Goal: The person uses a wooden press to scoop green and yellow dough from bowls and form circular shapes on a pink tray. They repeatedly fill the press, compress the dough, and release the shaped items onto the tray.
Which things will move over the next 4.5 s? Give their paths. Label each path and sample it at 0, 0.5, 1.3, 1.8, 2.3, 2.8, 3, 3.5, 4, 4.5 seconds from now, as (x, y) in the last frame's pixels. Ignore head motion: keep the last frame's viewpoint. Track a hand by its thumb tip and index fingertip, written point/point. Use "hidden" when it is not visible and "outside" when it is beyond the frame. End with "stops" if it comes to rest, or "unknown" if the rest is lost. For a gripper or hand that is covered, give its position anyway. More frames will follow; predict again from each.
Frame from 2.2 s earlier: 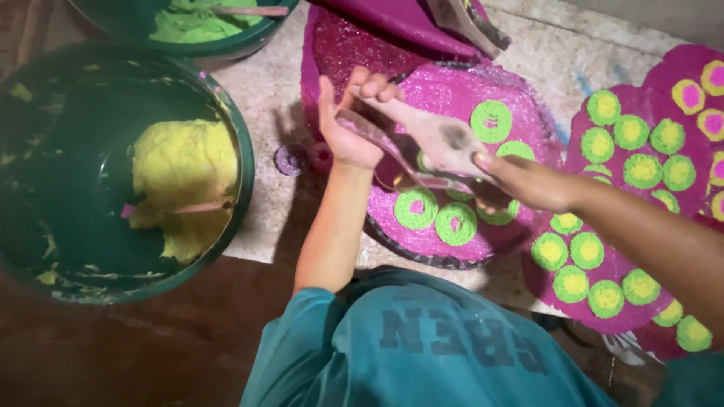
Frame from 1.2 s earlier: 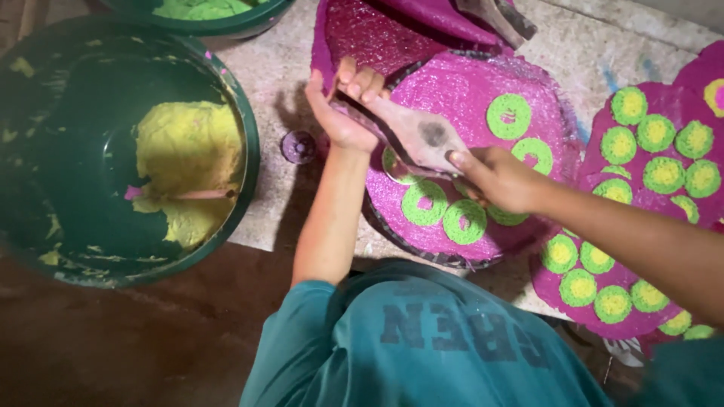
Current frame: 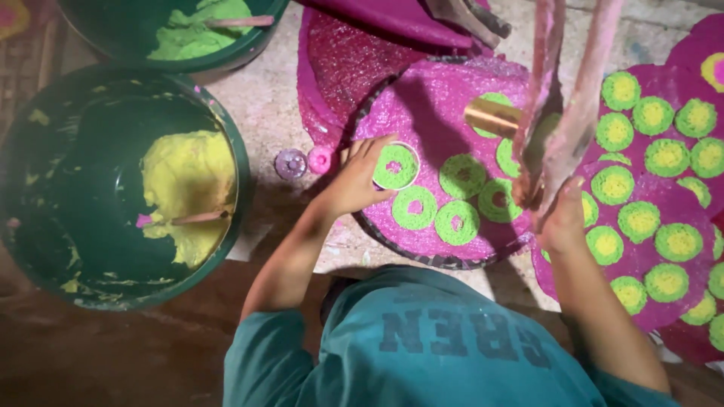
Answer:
pinkish wooden dough press: (557, 130) (587, 145) (605, 147) (484, 133) (435, 119) (431, 103) (426, 110) (460, 88) (504, 69) (557, 110)
white ring mold: (395, 166) (400, 168) (432, 128) (430, 135) stops
left hand: (393, 197)/(396, 139) (396, 194)/(399, 139) (432, 158)/(436, 94) (428, 75)/(453, 56) (358, 60)/(366, 79) (357, 46)/(367, 63) (354, 55)/(361, 73) (374, 39)/(407, 43) (422, 114)/(411, 82) (428, 168)/(431, 100)
right hand: (584, 183)/(536, 166) (605, 206)/(556, 190) (615, 202)/(556, 195) (531, 165)/(509, 198) (473, 128)/(487, 167) (469, 115)/(473, 126) (464, 122)/(466, 139) (500, 101)/(503, 121) (541, 103)/(527, 124) (577, 157)/(539, 170)

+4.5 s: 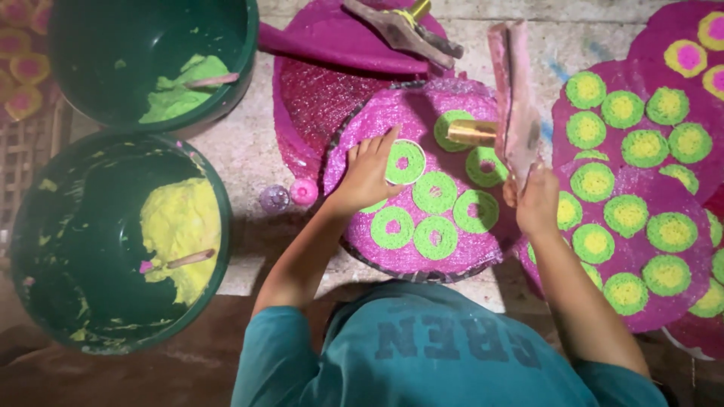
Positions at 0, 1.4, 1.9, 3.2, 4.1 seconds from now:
pinkish wooden dough press: (516, 119) (547, 130) (556, 135) (103, 316) (11, 344)
white ring mold: (403, 162) (401, 160) (413, 109) hidden (349, 108)
left hand: (404, 189)/(396, 126) (402, 191)/(397, 132) (449, 147)/(443, 62) (81, 362)/(118, 337) (38, 329)/(44, 315)
right hand: (541, 162)/(511, 179) (563, 184)/(525, 196) (560, 194)/(529, 200) (83, 218)/(57, 237) (103, 248)/(101, 241)

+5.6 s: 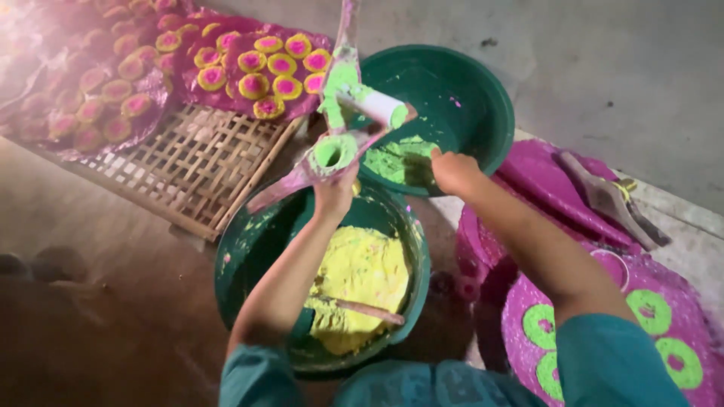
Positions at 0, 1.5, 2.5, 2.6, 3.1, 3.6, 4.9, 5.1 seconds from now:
pinkish wooden dough press: (334, 147) (371, 194) (337, 203) (337, 199) (376, 240) (358, 252) (345, 232) (347, 221)
wooden spatula with green dough: (428, 156) (449, 174) (401, 200) (391, 221) (470, 235) (457, 258) (426, 261) (405, 262)
left hand: (354, 161)/(343, 141) (381, 206)/(378, 165) (355, 205)/(342, 181) (345, 193)/(334, 170) (396, 254)/(388, 216) (378, 269)/(368, 225) (374, 236)/(364, 210) (366, 223)/(356, 191)
right hand: (432, 174)/(440, 160) (495, 179)/(478, 168) (427, 243)/(423, 215) (408, 255)/(398, 226) (446, 261)/(431, 245) (428, 293)/(415, 276) (445, 296)/(431, 267) (424, 293)/(414, 267)

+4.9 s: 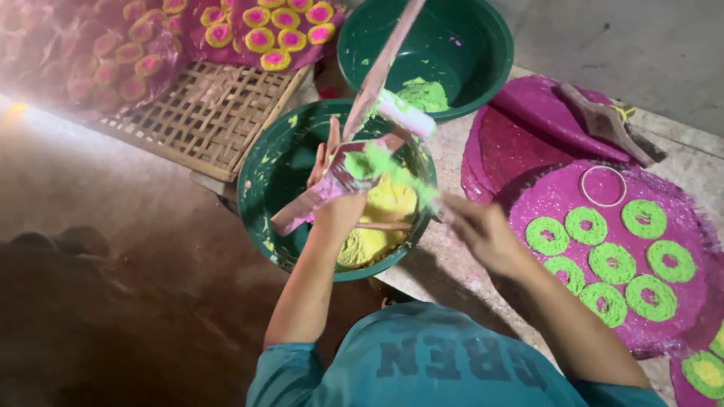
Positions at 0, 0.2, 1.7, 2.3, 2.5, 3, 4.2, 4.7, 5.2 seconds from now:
pinkish wooden dough press: (348, 167) (349, 159) (296, 149) (479, 254) (491, 308) (598, 288) (687, 307) (654, 286) (596, 236)
white ring mold: (603, 187) (603, 187) (603, 187) (603, 187) (603, 187) (603, 187) (529, 224) (540, 223) (529, 224)
round pink tray: (611, 258) (611, 258) (611, 258) (611, 258) (611, 258) (611, 258) (591, 251) (583, 247) (583, 247)
wooden spatula with green dough: (428, 198) (408, 198) (428, 119) (448, 84) (448, 84) (448, 84) (448, 84) (448, 84) hidden
left hand: (376, 169)/(364, 145) (368, 160)/(355, 129) (337, 172)/(338, 166) (441, 288)/(456, 256) (494, 332)/(512, 309) (547, 298)/(570, 274) (511, 254)/(512, 194) (533, 245)/(522, 178) (517, 168)/(536, 161)
right hand: (447, 219)/(432, 194) (426, 215)/(415, 192) (449, 147)/(443, 122) (564, 223)/(574, 121) (568, 368)/(547, 344) (623, 379)/(582, 319) (645, 362)/(642, 325) (649, 340)/(619, 313) (647, 260)/(605, 296)

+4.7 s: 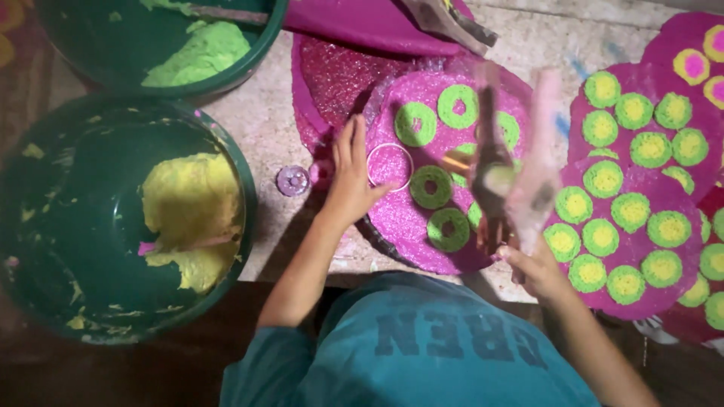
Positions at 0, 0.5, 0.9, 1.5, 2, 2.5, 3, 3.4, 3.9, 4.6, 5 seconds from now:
pinkish wooden dough press: (515, 181) (441, 162) (391, 145) (391, 131) (406, 128) (436, 122) (584, 183) (519, 181) (401, 191) (395, 185) (410, 181)
white ring mold: (388, 167) (375, 175) (375, 175) (375, 175) (375, 175) (385, 172) (391, 220) (390, 214) stops
left hand: (398, 181)/(358, 113) (336, 114)/(354, 98) (283, 105)/(306, 97) (290, 82)/(312, 83) (306, 89)/(328, 87) (395, 198)/(366, 137) (398, 246)/(379, 187) (403, 213)/(372, 156) (286, 151)/(323, 160) (290, 138)/(321, 154) (313, 144)/(339, 157)
right hand: (516, 240)/(493, 213) (497, 170)/(475, 207) (439, 157)/(443, 203) (432, 153)/(444, 180) (447, 149)/(451, 162) (496, 169)/(458, 162) (609, 243)/(552, 207) (558, 232)/(503, 220) (443, 195)/(459, 226) (429, 193)/(434, 195) (443, 189)/(453, 194)

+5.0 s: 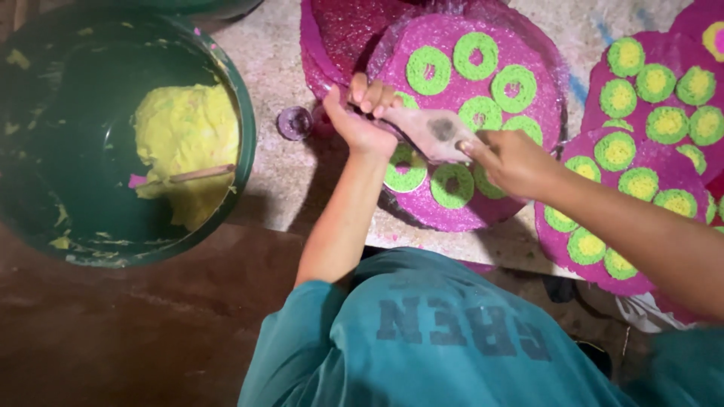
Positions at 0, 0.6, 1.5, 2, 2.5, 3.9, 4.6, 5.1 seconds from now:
pinkish wooden dough press: (430, 132) outside outside stops
dark wooden dough press: outside outside outside outside (343, 289) (24, 254) (20, 251) (135, 205)
white ring mold: (404, 168) (402, 174) (324, 202) (323, 196) (323, 190) stops
wooden spatula with yellow dough: (195, 174) (195, 174) (195, 174) (195, 174) (195, 174) (166, 156) (216, 183) (143, 201)
left hand: (329, 82)/(355, 100) (412, 199)/(379, 150) (351, 218)/(295, 191) (359, 217)/(332, 183) (374, 309)/(385, 270) (57, 221)/outside (49, 220)/outside (179, 196)/(111, 150)
right hand: (462, 147)/(469, 156) (496, 20)/(470, 35) outside outside (381, 316)/(332, 274) (180, 161)/(191, 150) (241, 190)/(215, 186) (164, 206)/(146, 194)

